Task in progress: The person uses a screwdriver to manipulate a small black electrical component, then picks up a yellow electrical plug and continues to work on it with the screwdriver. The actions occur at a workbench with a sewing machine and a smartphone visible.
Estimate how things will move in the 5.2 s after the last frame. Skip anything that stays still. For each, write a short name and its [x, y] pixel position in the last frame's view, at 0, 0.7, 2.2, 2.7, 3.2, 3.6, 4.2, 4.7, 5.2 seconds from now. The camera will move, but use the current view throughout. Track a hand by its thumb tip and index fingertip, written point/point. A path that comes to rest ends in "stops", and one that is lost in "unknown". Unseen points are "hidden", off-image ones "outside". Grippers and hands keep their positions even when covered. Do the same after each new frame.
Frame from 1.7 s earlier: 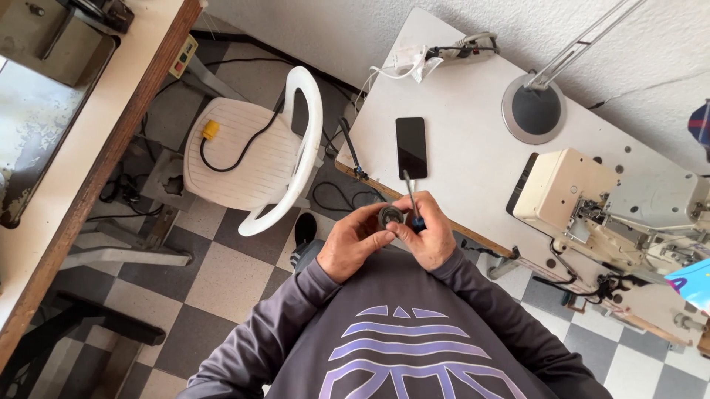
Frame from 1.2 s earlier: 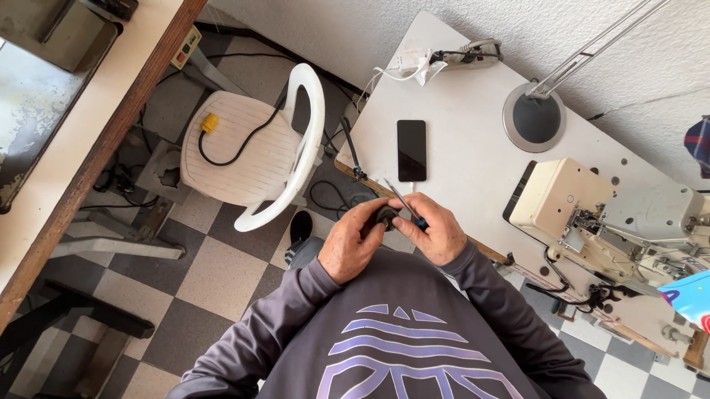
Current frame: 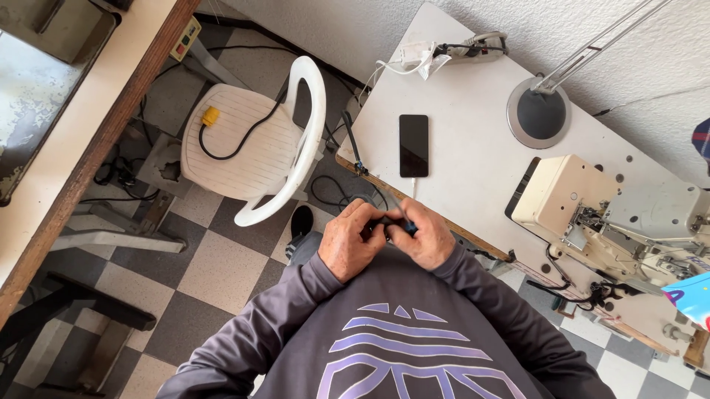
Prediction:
blue-handled screwdriver: [406, 223] [465, 222] hidden hidden [408, 259] [377, 228] [409, 282] [432, 323] [417, 217]
small round black electrical component: [384, 225] [451, 231] hidden hidden hidden hidden hidden hidden hidden
black power cable: [353, 142] [352, 142] [361, 145] [372, 152] [374, 191] [355, 169] [425, 327] [392, 258] [400, 202]
left hand: [380, 225]/[383, 216] [354, 171]/[338, 161] [367, 87]/[364, 119] [376, 76]/[387, 98] [402, 123]/[422, 139] [354, 9]/[385, 37] [371, 145]/[389, 159] [386, 191]/[387, 203] [396, 194]/[401, 203]
right hand: [388, 229]/[391, 216] [437, 235]/[444, 222] unknown

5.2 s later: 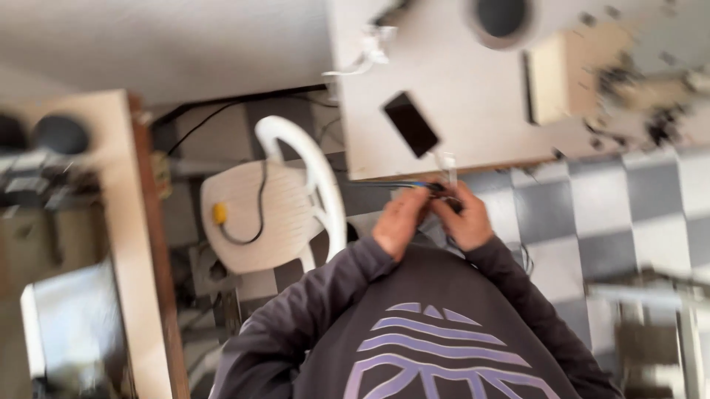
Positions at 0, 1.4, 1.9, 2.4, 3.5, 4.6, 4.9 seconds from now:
blue-handled screwdriver: [453, 191] [434, 186] [613, 236] [655, 252] [498, 185] [516, 205] [483, 215]
yellow electrical plug: [220, 213] [220, 213] [220, 213] [220, 213] [220, 213] [220, 213] [291, 203]
black power cable: [433, 192] [412, 194] [495, 196] [486, 158] [386, 204] [467, 215] [444, 216]
left hand: [426, 190]/[433, 191] [417, 204]/[418, 191] [348, 174]/[364, 174] [304, 96]/[305, 95] [306, 221]/[300, 219] [441, 231]/[459, 215] [442, 231]/[444, 208]
right hand: [433, 200]/[437, 191] [421, 198]/[414, 199] [610, 242]/[627, 250] [641, 258]/[655, 259] [478, 189]/[474, 188] [469, 221]/[500, 190] [457, 218]/[479, 199]

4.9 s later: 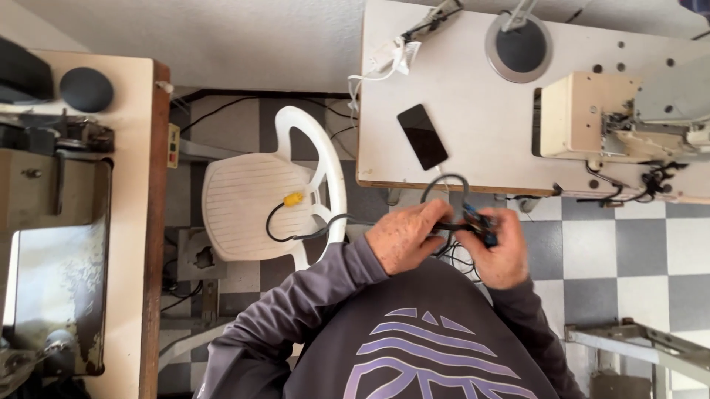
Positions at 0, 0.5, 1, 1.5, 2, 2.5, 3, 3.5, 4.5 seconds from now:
blue-handled screwdriver: [484, 229] [689, 295] [651, 339] [556, 315] [562, 300] [653, 365] [646, 366] [618, 348] [576, 311]
yellow electrical plug: [293, 199] [283, 187] [277, 179] [445, 189] [513, 265] [544, 300] [549, 307] [509, 294] [475, 255]
black power cable: [447, 225] [495, 220] [477, 244] [490, 247] [506, 281] [566, 357] [576, 358] [544, 362] [508, 346]
left hand: [443, 238]/[449, 215] [321, 184]/[323, 184] [261, 159]/[270, 170] [451, 173]/[464, 159] [565, 288]/[568, 277] [603, 349]/[598, 332] [623, 387]/[625, 348] [587, 334]/[580, 344] [502, 271]/[549, 302]
right hand: [459, 229]/[482, 213] [640, 289]/[653, 292] [690, 300]/[671, 300] [584, 282]/[582, 291] [576, 283]/[568, 271] [638, 361]/[651, 330] [638, 363]/[633, 338] [609, 343]/[599, 322] [555, 312]/[550, 299]

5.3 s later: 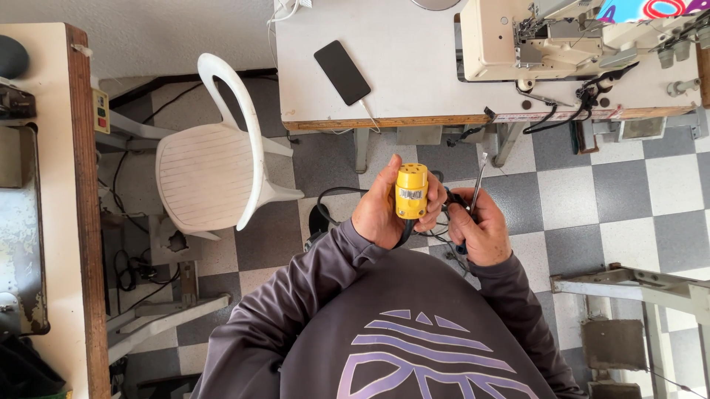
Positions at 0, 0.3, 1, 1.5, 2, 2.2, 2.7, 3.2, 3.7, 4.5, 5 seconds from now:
blue-handled screwdriver: [473, 205] [458, 202] [458, 215] [443, 249] [489, 243] [485, 242] [481, 250] [476, 241] [470, 237] [452, 232] [467, 219]
yellow electrical plug: [412, 192] [407, 182] [389, 162] [384, 144] [409, 179] [413, 179] [417, 186] [416, 191] [409, 195] [404, 190] [404, 184]
black power cable: [405, 235] [401, 230] [402, 227] [404, 199] [403, 234] [405, 235] [402, 235] [403, 236] [405, 238] [404, 235] [408, 233]
left hand: [393, 154]/[437, 195] [385, 152]/[431, 180] [370, 136]/[412, 157] [365, 123]/[403, 137] [391, 153]/[428, 177] [395, 153]/[434, 177] [405, 161]/[433, 184] [406, 168]/[430, 187] [394, 177]/[421, 190] [390, 172]/[416, 185] [385, 168]/[416, 179]
right hand: [453, 205]/[451, 196] [440, 206]/[438, 198] [449, 206]/[451, 195] [440, 255]/[452, 240] [489, 250]/[506, 239] [486, 248]/[495, 240] [481, 256]/[482, 249] [469, 236]/[504, 224] [484, 236]/[492, 233] [459, 243]/[462, 228] [481, 215]/[482, 211]

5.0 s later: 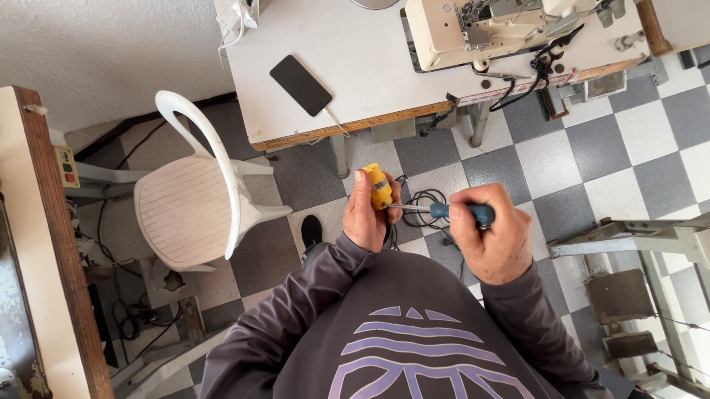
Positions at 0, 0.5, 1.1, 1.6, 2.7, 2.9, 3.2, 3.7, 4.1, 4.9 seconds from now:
blue-handled screwdriver: [440, 211] [442, 222] [436, 225] [436, 232] [423, 241] [424, 243] [438, 250] [437, 248] [450, 247] [449, 245]
yellow electrical plug: [378, 186] [390, 195] [367, 181] [371, 181] [365, 188] [367, 192] [384, 207] [374, 190] [376, 188] [384, 190]
black power cable: [390, 233] [391, 241] [389, 225] [389, 225] [366, 230] [373, 232] [389, 239] [389, 231] stops
left hand: [357, 174]/[389, 179] [377, 177]/[404, 193] [363, 181]/[373, 179] [369, 180]/[375, 178] [354, 171]/[384, 177] [361, 177]/[382, 177] [408, 215]/[403, 198] [395, 173]/[390, 185] [360, 159]/[386, 173] [376, 163]/[395, 172]
right hand: [453, 204]/[454, 200] [451, 225]/[449, 216] [456, 230]/[444, 232] [442, 244]/[437, 221] [435, 251]/[422, 229] [436, 255]/[424, 235] [446, 252]/[432, 235] [447, 261]/[439, 240] [464, 259]/[454, 239] [461, 256]/[453, 238]

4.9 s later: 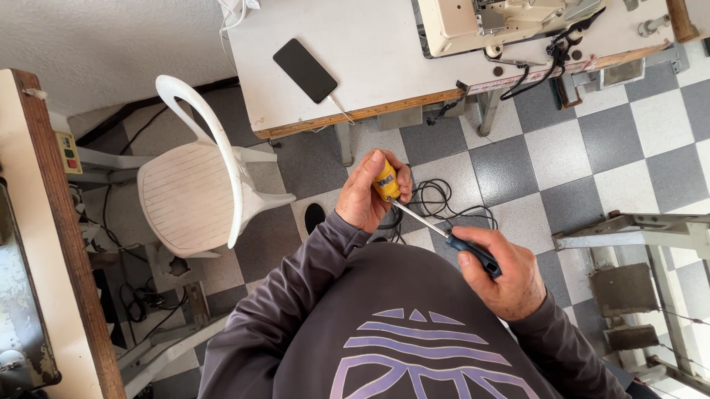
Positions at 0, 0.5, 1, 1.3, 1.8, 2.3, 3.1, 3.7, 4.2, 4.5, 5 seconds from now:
blue-handled screwdriver: [451, 239] [450, 233] [453, 224] [448, 219] [437, 220] [426, 218] [423, 214] [465, 217] [476, 218] [464, 223] [452, 222]
yellow electrical plug: [386, 181] [382, 171] [383, 169] [375, 168] [370, 166] [361, 159] [355, 163] [372, 171] [377, 182] stops
black power cable: [396, 221] [393, 212] [393, 208] [395, 209] [397, 209] [391, 204] [388, 206] [392, 214] [383, 224] stops
left hand: [378, 153]/[398, 162] [382, 153]/[397, 158] [393, 154]/[401, 158] [390, 156]/[395, 156] [379, 157]/[389, 155] [367, 146]/[378, 148] [353, 141]/[362, 145] [354, 141]/[375, 153] [370, 149]/[388, 170] [373, 150]/[391, 168] [381, 155]/[393, 167]
right hand: [463, 251]/[456, 232] [464, 243]/[456, 225] [468, 233]/[457, 220] [473, 219]/[452, 218] [460, 221]/[430, 214] [438, 229]/[422, 211] [437, 231]/[426, 207] [481, 226]/[475, 213] [493, 220]/[493, 212] [482, 228]/[480, 218] [455, 228]/[465, 218]

